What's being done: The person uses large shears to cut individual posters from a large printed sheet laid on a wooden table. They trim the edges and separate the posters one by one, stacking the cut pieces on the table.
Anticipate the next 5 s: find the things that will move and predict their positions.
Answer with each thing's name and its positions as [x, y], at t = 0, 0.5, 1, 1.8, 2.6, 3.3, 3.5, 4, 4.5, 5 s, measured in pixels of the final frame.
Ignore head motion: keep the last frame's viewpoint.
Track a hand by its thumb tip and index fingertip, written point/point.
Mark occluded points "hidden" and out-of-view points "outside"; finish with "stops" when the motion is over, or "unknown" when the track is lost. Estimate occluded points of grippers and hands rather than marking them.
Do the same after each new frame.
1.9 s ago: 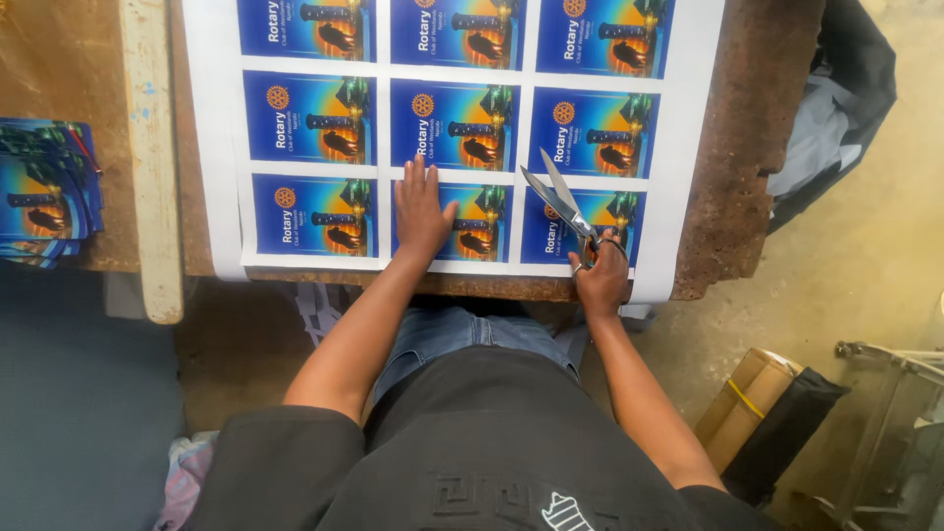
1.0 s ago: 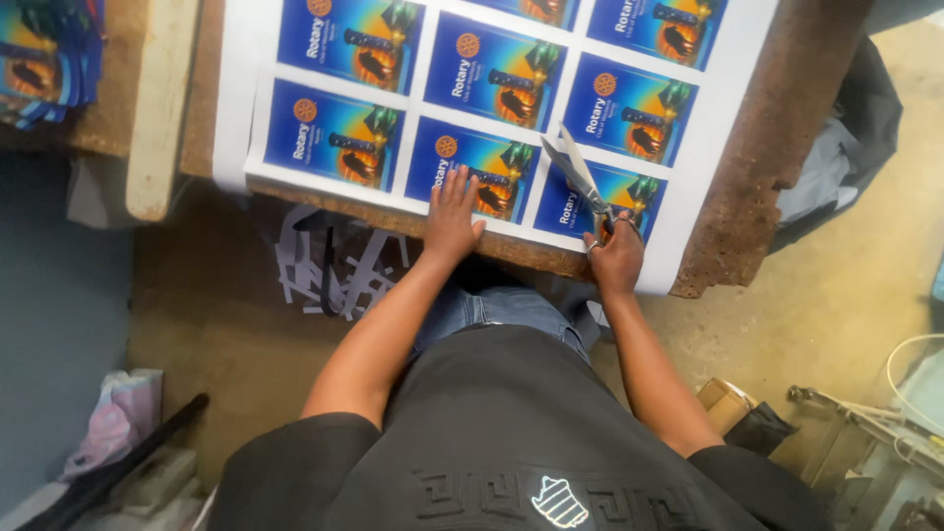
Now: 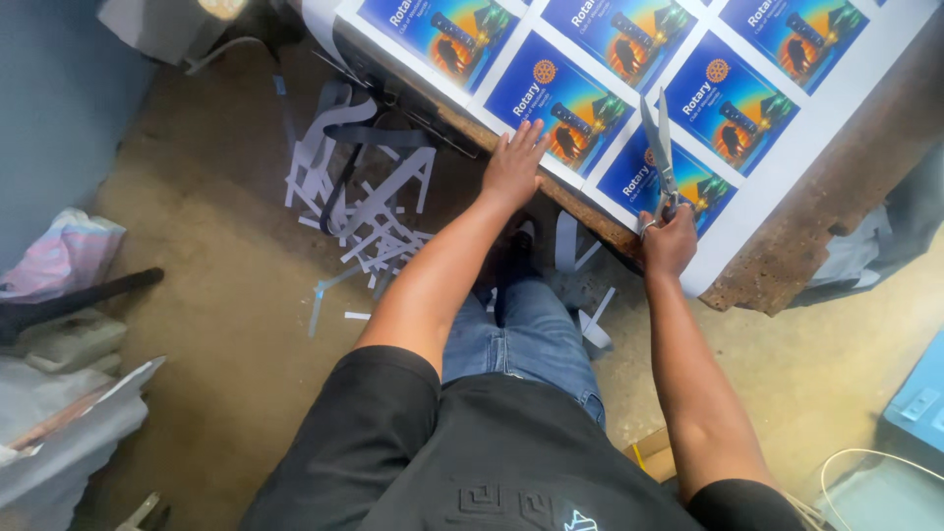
large metal shears: [665, 176] [663, 179] [736, 234] [741, 290] [724, 289] [723, 289] [717, 288] [713, 286] [710, 282] [703, 277]
large printed poster sheet: [627, 96] [700, 91] [752, 108] [771, 146] [753, 174] stops
left hand: [540, 182]/[547, 136] [580, 220]/[565, 207] [654, 240]/[639, 244] [667, 256]/[663, 259] stops
right hand: [642, 213]/[669, 217] [654, 232]/[684, 222] [743, 273]/[759, 275] [767, 327]/[776, 324] [748, 324]/[755, 317] [744, 325]/[754, 318] [739, 323]/[749, 317] [735, 320]/[748, 317] [729, 313]/[739, 307] [718, 306]/[731, 304]

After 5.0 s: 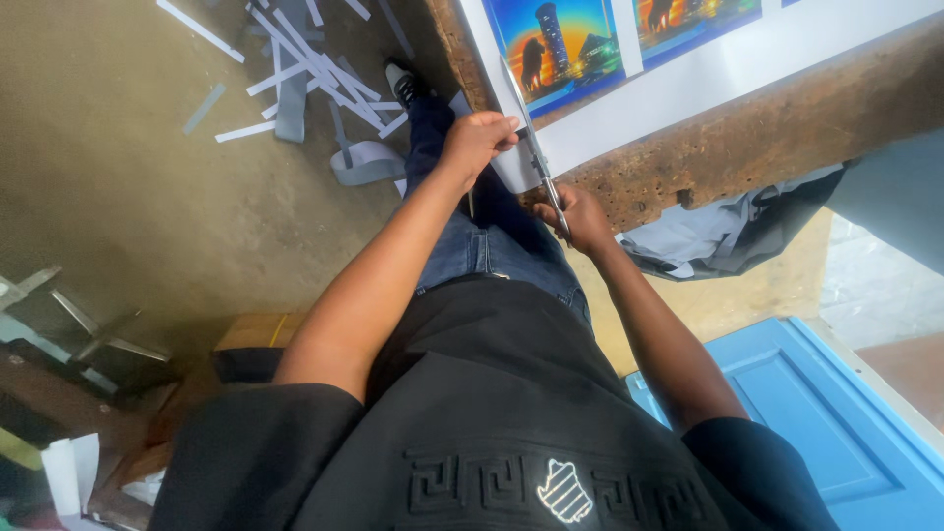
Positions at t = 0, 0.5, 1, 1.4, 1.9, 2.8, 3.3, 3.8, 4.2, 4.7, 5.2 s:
large metal shears: [540, 162] [532, 141] [524, 122] [521, 114] [517, 98] [506, 66] [500, 47] [497, 40] [500, 45] [495, 28] [485, 15]
large printed poster sheet: [664, 59] [660, 54] [659, 51] [659, 50] [655, 43] [658, 23] [660, 14] outside outside outside outside
white paper strip: hidden hidden hidden hidden [492, 66] [481, 46] [476, 35] [342, 36] hidden hidden hidden
left hand: [520, 120]/[516, 128] [520, 125]/[514, 131] [520, 126]/[515, 133] [518, 126]/[514, 134] [521, 127]/[516, 135] [516, 126]/[513, 134] [515, 126]/[510, 135] [381, 80]/[385, 82] [393, 17]/[389, 12] outside outside
right hand: [532, 201]/[548, 207] [517, 185]/[531, 191] [504, 176]/[520, 180] [519, 165]/[533, 169] [507, 146]/[527, 153] [503, 128]/[515, 131] [505, 107]/[508, 106] [501, 107]/[509, 107] [505, 116]/[516, 129] [498, 83]/[505, 103] [482, 69]/[492, 86]

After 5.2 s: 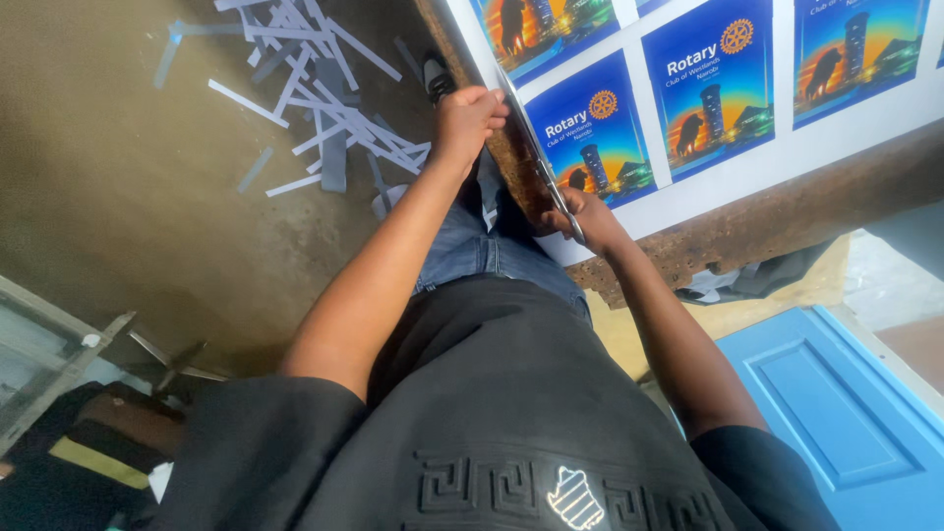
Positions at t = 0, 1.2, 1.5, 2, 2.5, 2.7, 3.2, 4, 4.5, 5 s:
large metal shears: [541, 165] [532, 146] [534, 145] [526, 129] [515, 108] [513, 104] [505, 84] [499, 60] [489, 36] [486, 32]
large printed poster sheet: [686, 103] [690, 93] [692, 92] [688, 91] [688, 87] [687, 89] [687, 85] [689, 78] [694, 68] [710, 58]
white paper strip: hidden hidden hidden hidden [476, 40] [476, 41] [469, 35] [466, 26] [460, 14] [472, 16]
left hand: [502, 92]/[508, 99] [499, 92]/[505, 100] [501, 92]/[505, 101] [502, 92]/[499, 101] [503, 92]/[498, 102] [503, 93]/[498, 102] [503, 95]/[500, 104] [502, 93]/[499, 106] [501, 97]/[498, 113] [496, 108]/[494, 118]
right hand: [543, 214]/[548, 215] [533, 196]/[544, 201] [532, 194]/[549, 201] [524, 172]/[535, 174] [513, 152]/[523, 152] [511, 151]/[523, 154] [501, 129]/[512, 130] [490, 105]/[503, 106] [487, 83]/[491, 80] [481, 78]/[488, 72]

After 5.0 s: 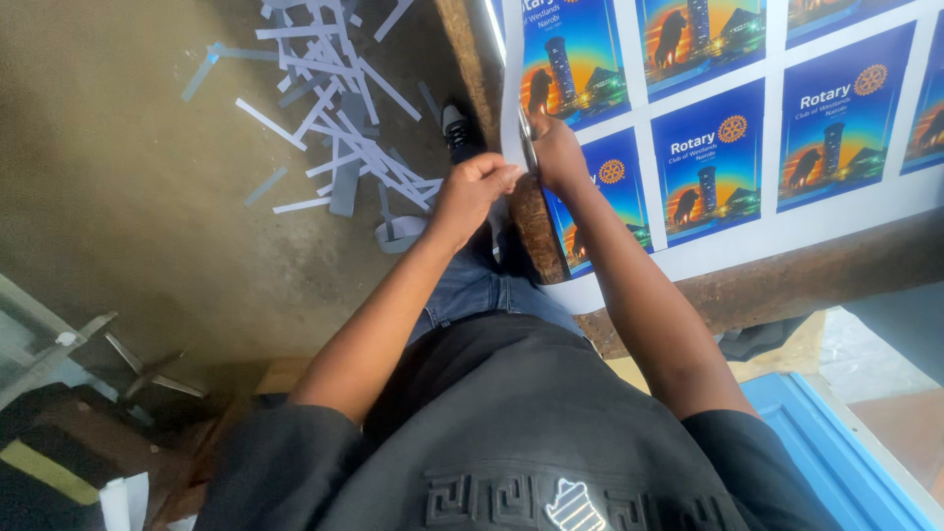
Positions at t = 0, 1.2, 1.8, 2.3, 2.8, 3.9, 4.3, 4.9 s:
large metal shears: [518, 100] [512, 78] [518, 74] [518, 76] [509, 75] [501, 50] [501, 53] [492, 27]
large printed poster sheet: [708, 139] [733, 79] [733, 79] [733, 79] [712, 39] [696, 43] stops
left hand: [522, 167]/[519, 175] [410, 222]/[409, 210] [352, 137]/[354, 125] [360, 57]/[364, 52] outside outside stops
right hand: [508, 139]/[514, 133] [503, 134]/[519, 126] [504, 137]/[524, 133] [505, 144]/[525, 138] [502, 141]/[516, 146] [484, 109]/[505, 112] [491, 109]/[510, 113] [483, 84]/[499, 86]

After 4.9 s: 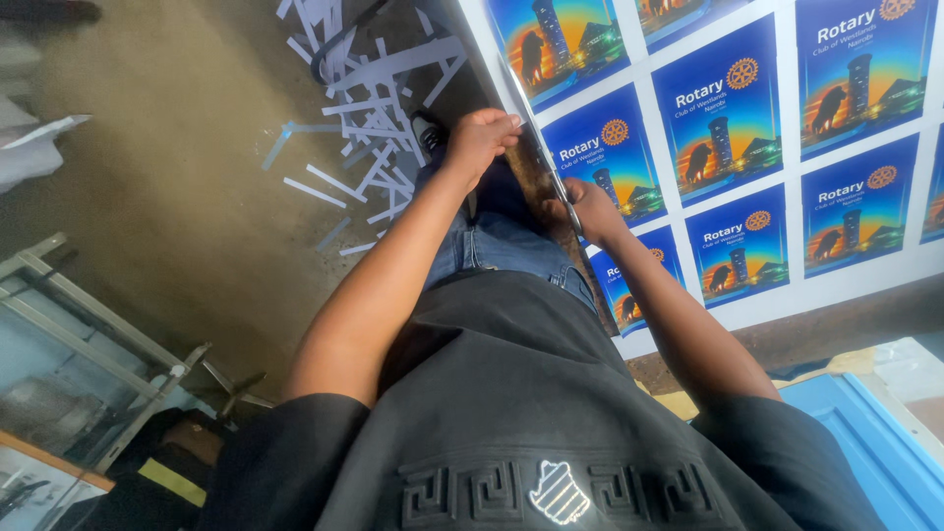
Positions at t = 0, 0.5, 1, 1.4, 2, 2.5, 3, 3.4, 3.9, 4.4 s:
large metal shears: [549, 159] [546, 150] [537, 133] [526, 110] [518, 88] [514, 76] [507, 56] [504, 54] [498, 105] [541, 208]
large printed poster sheet: [723, 159] [723, 155] [723, 152] [720, 146] [720, 144] [721, 139] [718, 130] [717, 126] [735, 132] [735, 132]
white paper strip: hidden hidden [491, 61] [489, 55] [487, 51] [483, 46] [477, 39] [479, 39] [391, 25] hidden
left hand: [522, 120]/[517, 120] [522, 120]/[516, 120] [521, 120]/[514, 122] [521, 122]/[516, 125] [520, 122]/[516, 127] [512, 122]/[512, 126] [513, 122]/[513, 127] [516, 131]/[514, 139] [409, 112]/[412, 108] [381, 110]/[382, 109]
right hand: [544, 206]/[556, 202] [541, 202]/[553, 200] [535, 184]/[546, 179] [516, 165]/[527, 159] [511, 142]/[522, 137] [505, 136]/[514, 129] [504, 111]/[511, 104] [500, 101]/[506, 95] [518, 158]/[527, 154] [566, 259]/[572, 254]

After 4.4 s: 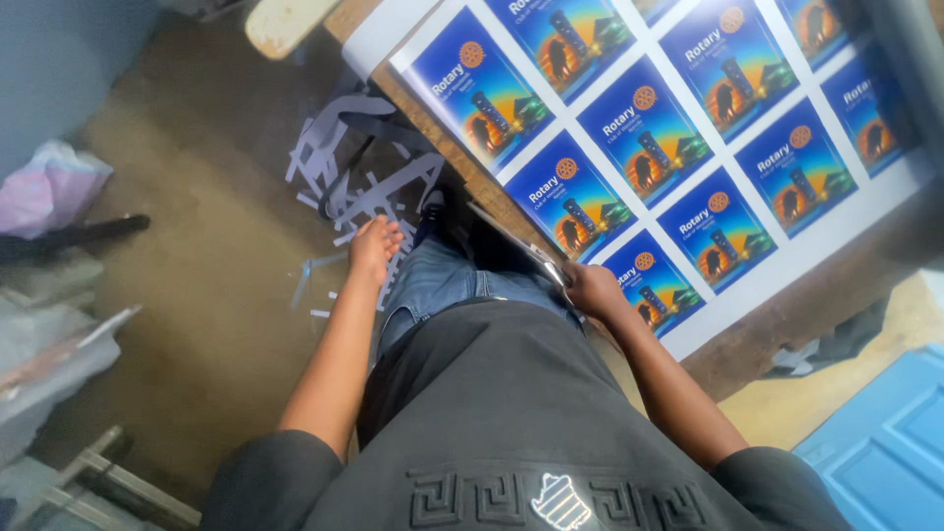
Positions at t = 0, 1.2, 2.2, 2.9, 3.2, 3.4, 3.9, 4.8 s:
large metal shears: [531, 252] [589, 333] [692, 342] [673, 382] [677, 383] [693, 376] [707, 373] [683, 364]
large printed poster sheet: [649, 148] [605, 194] [666, 241] [649, 257] [674, 271] [692, 276] [720, 279] [727, 308]
left hand: [382, 217]/[383, 217] [475, 168]/[470, 171] [581, 284]/[574, 289] [565, 297]/[552, 291] [583, 317]/[576, 313] [609, 338]/[597, 333] [609, 345]/[598, 347] [614, 354]/[602, 355]
right hand: [567, 287]/[571, 282] [559, 360]/[563, 370] [676, 378]/[687, 384] [660, 421]/[667, 425] [674, 420]/[682, 419] [697, 418]/[704, 415] [732, 406]/[733, 400] [696, 401]/[701, 394]

